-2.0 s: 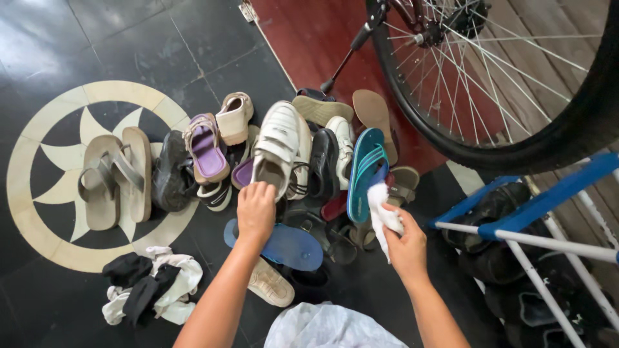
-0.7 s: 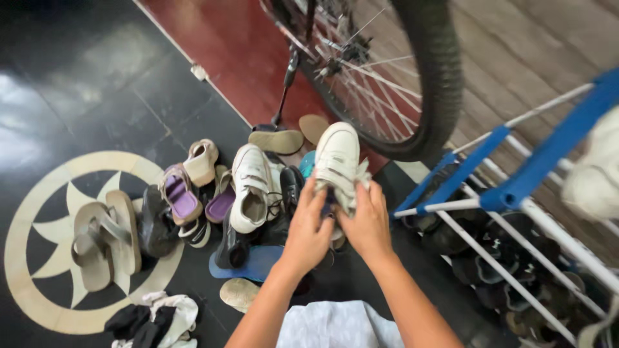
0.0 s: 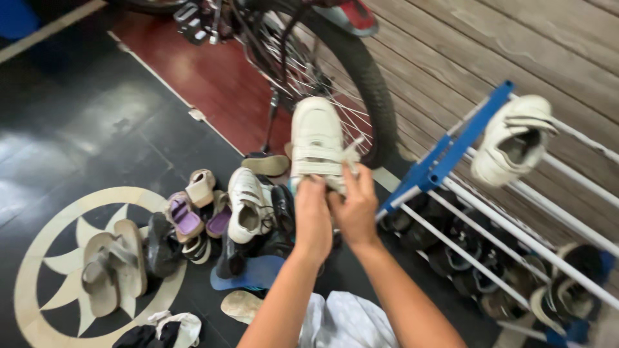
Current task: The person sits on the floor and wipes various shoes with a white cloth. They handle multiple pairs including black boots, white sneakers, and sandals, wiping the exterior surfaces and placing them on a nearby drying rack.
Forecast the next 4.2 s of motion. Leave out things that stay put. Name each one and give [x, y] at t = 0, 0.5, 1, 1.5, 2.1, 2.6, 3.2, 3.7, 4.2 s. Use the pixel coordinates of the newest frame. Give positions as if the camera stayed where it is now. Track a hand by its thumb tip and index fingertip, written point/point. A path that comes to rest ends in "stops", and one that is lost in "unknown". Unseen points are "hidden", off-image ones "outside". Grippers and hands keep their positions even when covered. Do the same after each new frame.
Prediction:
white velcro sneaker: [317, 150] [319, 154] [303, 168] [296, 163] [303, 174] [293, 168] [302, 184] [297, 182] [307, 192]
white cloth: [352, 157] [398, 148] [381, 152] [360, 176] [368, 146] [369, 136] [300, 161] [283, 168] [287, 148]
left hand: [317, 182]/[327, 170] [293, 170]/[309, 152] [282, 178]/[299, 160] [279, 173]/[293, 162] [273, 180]/[295, 166] [291, 179]/[305, 175] [338, 196]/[332, 179] [322, 194]/[320, 188] [262, 180]/[288, 166]
right hand: [332, 188]/[343, 161] [393, 171]/[417, 131] [396, 164]/[381, 133] [388, 183]/[358, 164] [394, 170]/[374, 142] [385, 156]/[386, 115] [340, 184]/[309, 169] [334, 180]/[314, 166] [330, 169]/[293, 150]

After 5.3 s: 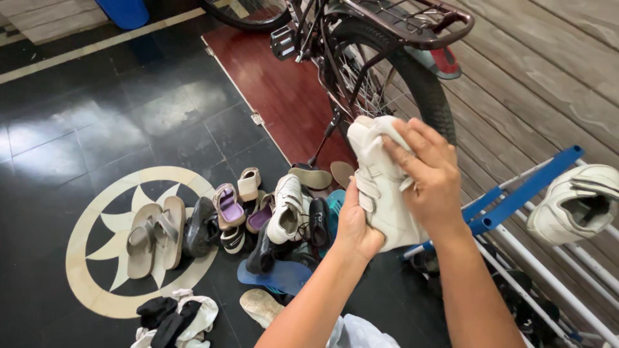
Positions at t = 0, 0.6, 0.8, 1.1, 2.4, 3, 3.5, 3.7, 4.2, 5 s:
white velcro sneaker: [389, 198] [400, 208] [379, 189] [391, 198] [380, 188] [345, 196] [359, 199] [359, 191] [379, 197] outside
white cloth: [381, 140] [423, 154] [382, 216] [443, 167] [413, 147] [366, 233] [406, 175] [387, 203] [415, 200] outside
left hand: [352, 175]/[377, 162] [373, 205]/[391, 202] [341, 191]/[369, 186] [389, 206]/[378, 218] [361, 229]/[370, 213] [335, 200]/[344, 215] [359, 231]/[340, 238] [373, 230]/[351, 236] [402, 249]/[371, 252] [605, 257]/outside
right hand: [405, 167]/[387, 142] [447, 194]/[432, 163] [403, 239]/[385, 229] [465, 208]/[456, 177] [409, 166]/[403, 153] [376, 224]/[366, 207] [429, 180]/[409, 152] [408, 201]/[383, 187] [427, 210]/[405, 185] [618, 269]/outside

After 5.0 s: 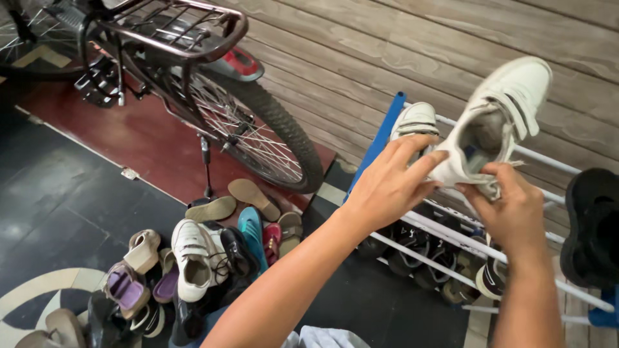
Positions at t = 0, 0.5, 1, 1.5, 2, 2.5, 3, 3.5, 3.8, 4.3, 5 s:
white velcro sneaker: [495, 124] [453, 160] hidden hidden hidden hidden hidden [377, 234] stops
white velcro sneaker: [192, 259] [192, 259] [192, 259] [184, 256] [209, 219] [204, 207] [167, 232] [170, 238] [184, 261] [180, 265] [198, 234]
white cloth: [486, 190] [470, 201] [364, 203] [241, 238] [262, 223] [199, 190] [234, 214] [251, 260] [179, 202] [155, 190] [209, 174]
left hand: [435, 189]/[446, 156] [398, 190]/[418, 159] [326, 224]/[322, 192] [192, 264]/[198, 260] [206, 244]/[213, 240] [201, 223]/[233, 199] [168, 244]/[197, 215] [150, 258]/[187, 225] [202, 246]/[225, 226] [134, 258]/[175, 221] [175, 250]/[198, 221]
right hand: [456, 186]/[478, 168] [455, 201]/[464, 182] [355, 219]/[357, 200] [252, 250]/[245, 224] [271, 233]/[264, 213] [222, 210]/[196, 198] [267, 215]/[222, 210] [279, 244]/[248, 239] [225, 204]/[189, 200] [206, 196]/[166, 183] [241, 190]/[205, 171]

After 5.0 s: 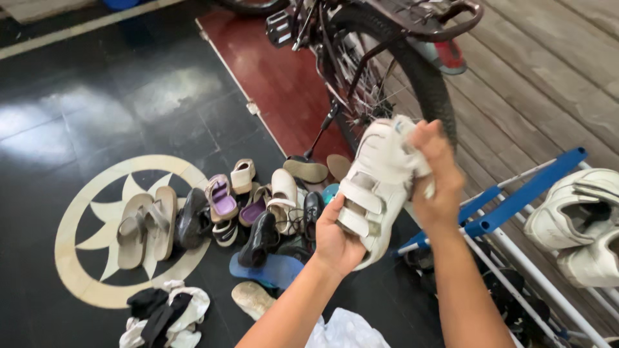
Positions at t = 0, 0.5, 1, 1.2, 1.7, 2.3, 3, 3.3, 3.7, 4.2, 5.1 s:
white velcro sneaker: [375, 189] [340, 213] [326, 214] [348, 206] [344, 190] [354, 235] [369, 210] [366, 226] [361, 210] [362, 209] [431, 173]
white cloth: [408, 147] [396, 186] [368, 198] [437, 190] [371, 227] [342, 168] [381, 220] [391, 212] [404, 206] [398, 179] [420, 219]
left hand: [338, 191]/[361, 179] [379, 221]/[376, 203] [363, 232]/[364, 211] [367, 225]/[368, 204] [342, 179]/[339, 170] [362, 212]/[355, 191] [368, 195]/[370, 200] [375, 192]/[375, 199] [374, 182]/[382, 191] [374, 179]/[377, 193] [398, 216]/[381, 185]
right hand: [424, 172]/[412, 143] [416, 203]/[415, 178] [389, 216]/[372, 198] [442, 204]/[433, 182] [383, 228]/[380, 199] [348, 166]/[346, 155] [389, 222]/[385, 200] [393, 212]/[388, 195] [406, 204]/[398, 194] [408, 187]/[395, 171] [423, 191]/[435, 175]

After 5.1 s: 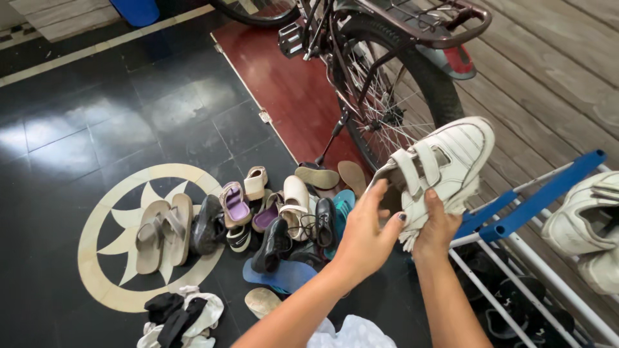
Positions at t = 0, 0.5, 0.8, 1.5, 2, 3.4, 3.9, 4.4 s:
white velcro sneaker: [435, 174] [379, 187] [369, 190] [366, 188] [380, 200] [347, 223] [336, 224] [328, 206]
white cloth: [426, 220] [479, 169] [399, 187] [412, 207] [437, 208] [404, 183] [376, 189] [362, 182]
left hand: [402, 217]/[386, 186] [365, 187]/[375, 180] [353, 195]/[366, 188] [350, 194]/[362, 184] [368, 206]/[380, 199] [371, 236]/[370, 222] [363, 237]/[368, 215] [355, 215]/[355, 198]
right hand: [428, 192]/[441, 177] [464, 183]/[475, 163] [407, 215]/[391, 183] [423, 215]/[416, 190] [449, 223]/[443, 197] [395, 198]/[394, 174] [387, 196]/[378, 178] [385, 189]/[371, 169]

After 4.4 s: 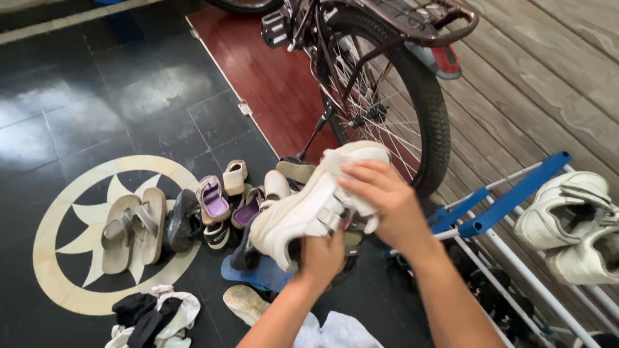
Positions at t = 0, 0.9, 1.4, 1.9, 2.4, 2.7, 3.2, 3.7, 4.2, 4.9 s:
white velcro sneaker: [314, 208] [320, 216] [323, 214] [339, 208] [348, 207] [341, 200] [351, 202] [357, 178] [567, 209] outside
white cloth: [348, 184] [353, 188] [377, 210] [380, 200] [388, 178] [375, 195] [405, 200] [391, 216] [558, 284] outside
left hand: [342, 217]/[342, 199] [324, 217]/[329, 205] [316, 217]/[323, 204] [334, 213]/[338, 198] [336, 210]/[344, 196] [319, 200]/[331, 190] [328, 203]/[342, 193] [326, 180]/[343, 168] [554, 218]/[573, 218] [556, 270]/[592, 258]
right hand: [371, 191]/[358, 171] [357, 212]/[345, 189] [385, 209]/[379, 194] [384, 198]/[378, 178] [401, 185]/[394, 168] [386, 201]/[380, 184] [408, 203]/[400, 183] [394, 226]/[388, 205] [524, 273]/[596, 247] outside

